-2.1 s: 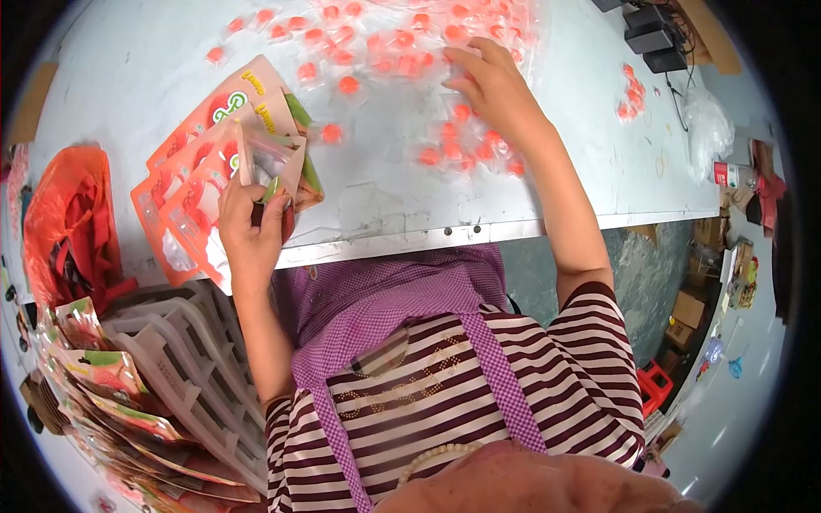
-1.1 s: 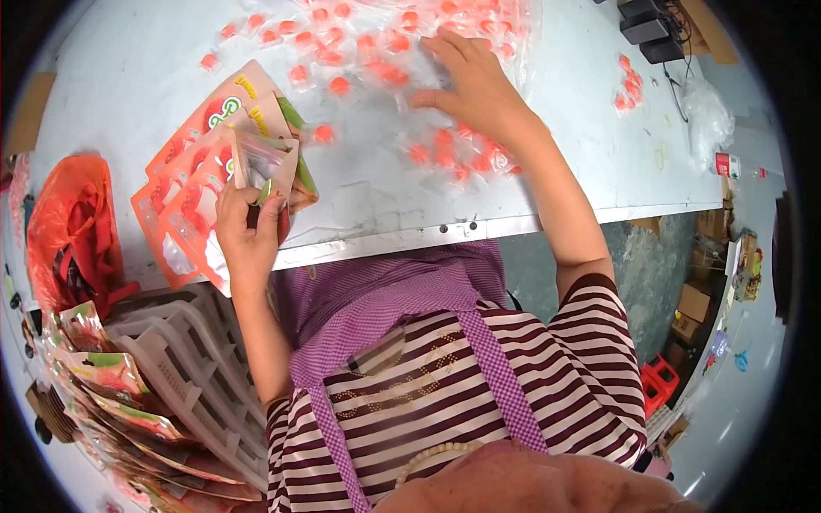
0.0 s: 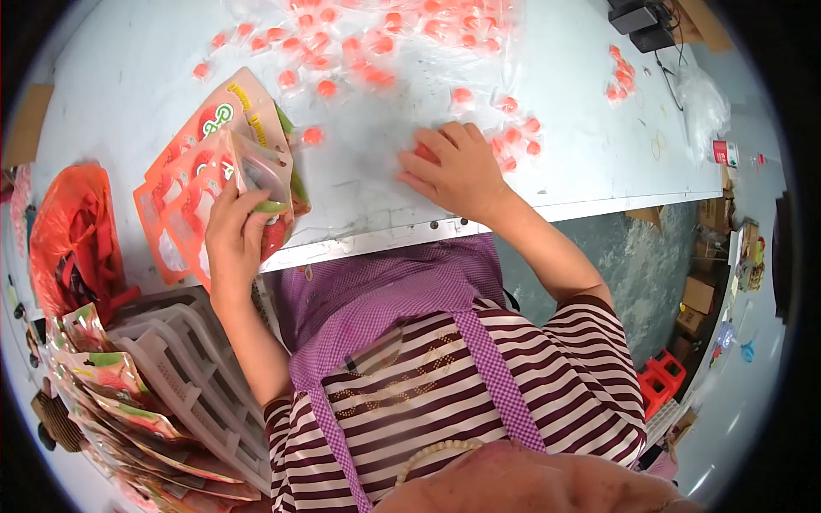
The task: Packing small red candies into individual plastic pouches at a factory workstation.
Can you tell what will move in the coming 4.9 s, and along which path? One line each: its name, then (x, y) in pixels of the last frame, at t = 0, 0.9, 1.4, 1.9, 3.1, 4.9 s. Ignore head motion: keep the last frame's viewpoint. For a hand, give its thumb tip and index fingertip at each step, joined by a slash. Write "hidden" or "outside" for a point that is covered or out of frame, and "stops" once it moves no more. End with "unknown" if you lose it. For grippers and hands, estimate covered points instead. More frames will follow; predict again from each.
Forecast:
pink printed candy pouch: (223, 203) (296, 187) (295, 198) (309, 205) (370, 239) (381, 228)
handful of wrapped red candies: (434, 154) (396, 128) (405, 157) hidden hidden hidden
handful of wrapped red candies: (513, 139) (513, 139) (513, 139) (513, 139) (505, 147) (423, 167)
left hand: (259, 213)/(256, 196) (361, 198)/(355, 175) (369, 203)/(362, 187) (376, 228)/(368, 205) (354, 269)/(341, 263) (393, 215)/(397, 219)
right hand: (409, 176)/(408, 161) (396, 88)/(385, 81) (384, 149)/(380, 145) (415, 253)/(388, 200) (453, 177)/(492, 101) (417, 125)/(412, 145)

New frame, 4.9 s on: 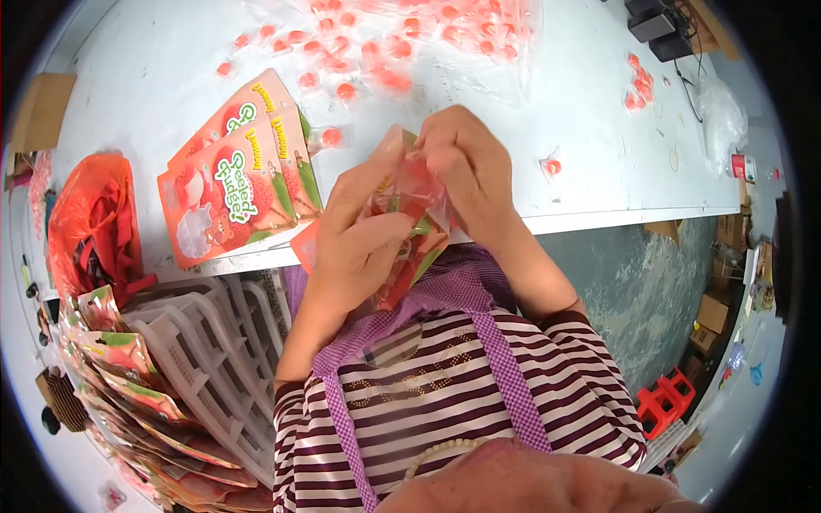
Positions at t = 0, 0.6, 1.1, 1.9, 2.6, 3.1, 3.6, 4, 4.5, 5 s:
pink printed candy pouch: (391, 231) (400, 256) (391, 257) (358, 250) (344, 185) (324, 161) (338, 276) (356, 271) (326, 251) (327, 252)
handful of wrapped red candies: (423, 173) (438, 189) hidden hidden hidden hidden hidden hidden hidden hidden
wrapped red candy: (552, 167) (552, 167) (552, 167) (552, 167) (452, 203) (310, 226) hidden hidden hidden hidden
left hand: (404, 219)/(406, 222) (421, 247)/(428, 250) (403, 246)/(396, 253) (351, 320)/(343, 304) (336, 271)/(341, 252) (345, 253)/(352, 238) (315, 349)/(308, 348) (364, 377)/(345, 314) (304, 302)/(257, 262) (300, 283)/(268, 269)
right hand: (427, 131)/(423, 150) (393, 189)/(413, 181) (432, 318)/(410, 228) (512, 202)/(537, 155) (471, 205)/(459, 202) (371, 219)/(351, 200) (393, 271)/(384, 168) (386, 235)/(399, 206) (388, 211)/(404, 189) (401, 197)/(413, 177)

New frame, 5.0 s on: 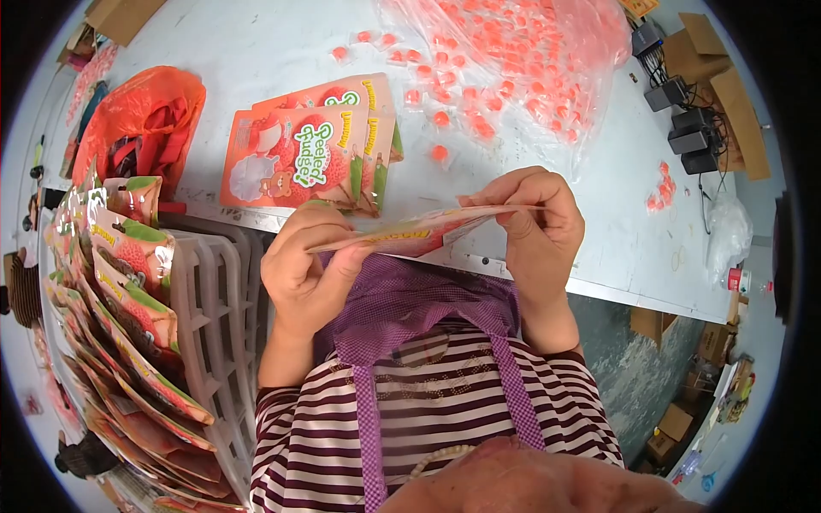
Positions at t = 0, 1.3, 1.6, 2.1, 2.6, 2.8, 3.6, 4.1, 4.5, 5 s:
pink printed candy pouch: (417, 232) (391, 308) (369, 324) (107, 453) (120, 471) hidden hidden hidden hidden hidden
left hand: (375, 252)/(350, 229) (363, 339)/(340, 328) (338, 362)/(306, 336) (141, 481)/(133, 469) (132, 484)/(121, 482) (141, 448)/(129, 449) (340, 258)/(324, 217) (351, 222)/(343, 188) (368, 217)/(341, 187) (325, 203)/(318, 210)
right hand: (493, 209)/(505, 198) (431, 263)/(423, 257) (423, 278)/(414, 272) (463, 163)/(438, 124) (401, 193)/(391, 173) (407, 179)/(389, 173) (367, 209)/(355, 175) (375, 134)/(377, 122) (359, 164)/(367, 173) (362, 179)/(383, 178)

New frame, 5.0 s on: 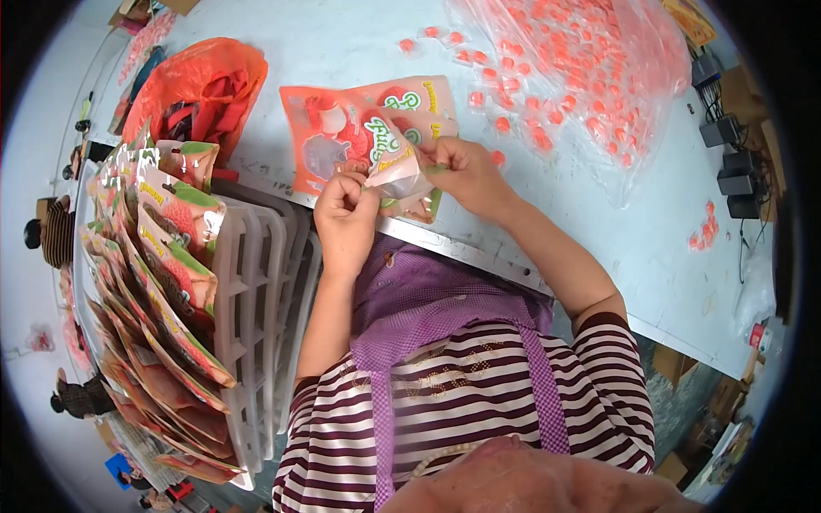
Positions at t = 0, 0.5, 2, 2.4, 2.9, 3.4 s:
pink printed candy pouch: (357, 147) (354, 165) (362, 167) stops
left hand: (379, 192)/(372, 198) (382, 227)/(380, 210) (405, 180)/(390, 183) stops
right hand: (418, 173)/(439, 176) (415, 197)/(439, 188) (516, 173)/(524, 146) (526, 128)/(531, 109) (496, 115)/(515, 88) (471, 125)/(470, 95)

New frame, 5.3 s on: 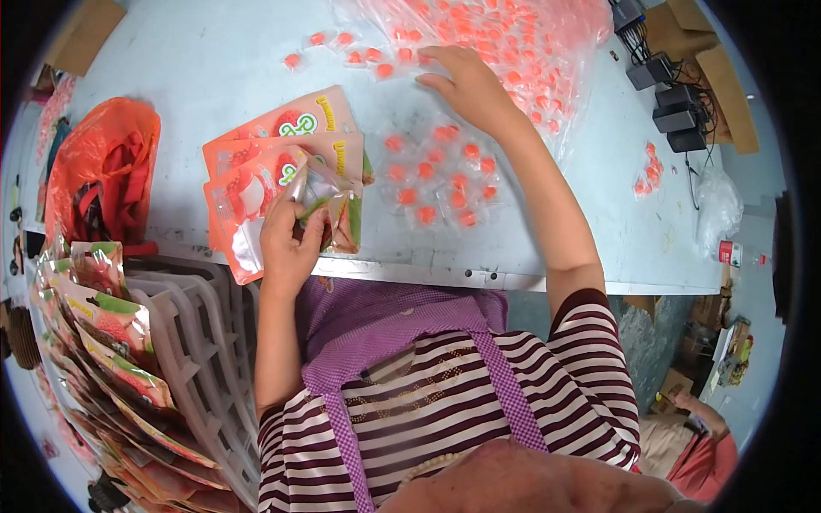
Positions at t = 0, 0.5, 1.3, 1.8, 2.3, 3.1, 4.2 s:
pink printed candy pouch: (271, 212) (269, 211) (271, 212) (277, 205) (292, 203) (320, 204) (322, 196)
handful of wrapped red candies: (421, 173) (421, 173) (413, 171) (406, 179) (422, 182) (408, 136) (404, 159)
left hand: (316, 210)/(302, 217) (317, 211)/(301, 216) (319, 209)/(304, 211) (322, 212)/(311, 205) (350, 213)/(342, 208) (394, 196)/(383, 190) (388, 195)/(385, 189)
right hand: (422, 85)/(420, 69) (398, 94)/(401, 72) (406, 187)/(393, 126) (395, 213)/(378, 167) (414, 187)/(407, 172) (428, 101)/(412, 96) (398, 180)/(402, 143)

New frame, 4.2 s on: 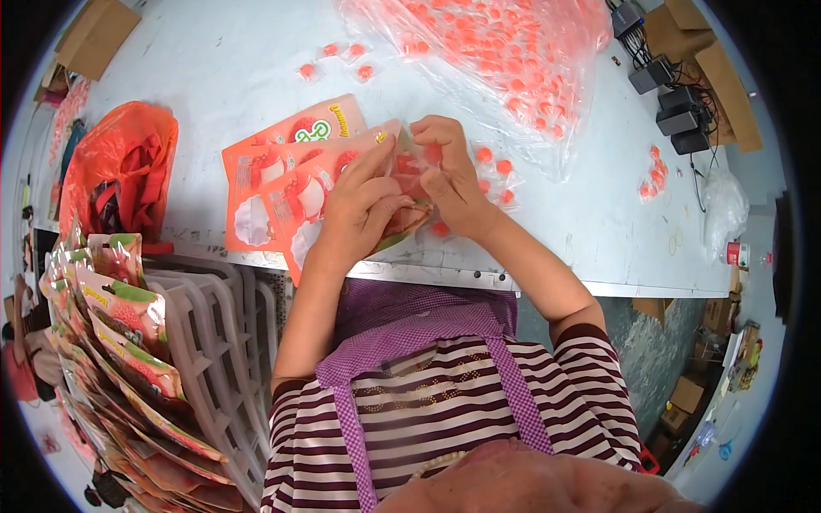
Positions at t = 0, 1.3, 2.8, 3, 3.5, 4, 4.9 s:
pink printed candy pouch: (336, 199) (343, 198) (338, 206) (323, 192) (322, 203) (323, 210) (326, 201)
handful of wrapped red candies: (495, 180) (464, 197) (401, 187) (394, 187) (440, 179) (416, 160) (405, 177)
left hand: (399, 199)/(396, 193) (349, 213)/(345, 209) (341, 221)/(332, 213) (326, 218)/(317, 210) (372, 202)/(371, 197) (385, 197)/(380, 195) (395, 202)/(393, 198)
right hand: (409, 183)/(412, 148) (473, 202)/(474, 164) (392, 212)/(384, 166) (391, 206)/(389, 173) (433, 175)/(436, 169) (407, 153)/(416, 146) (405, 150)/(404, 156)

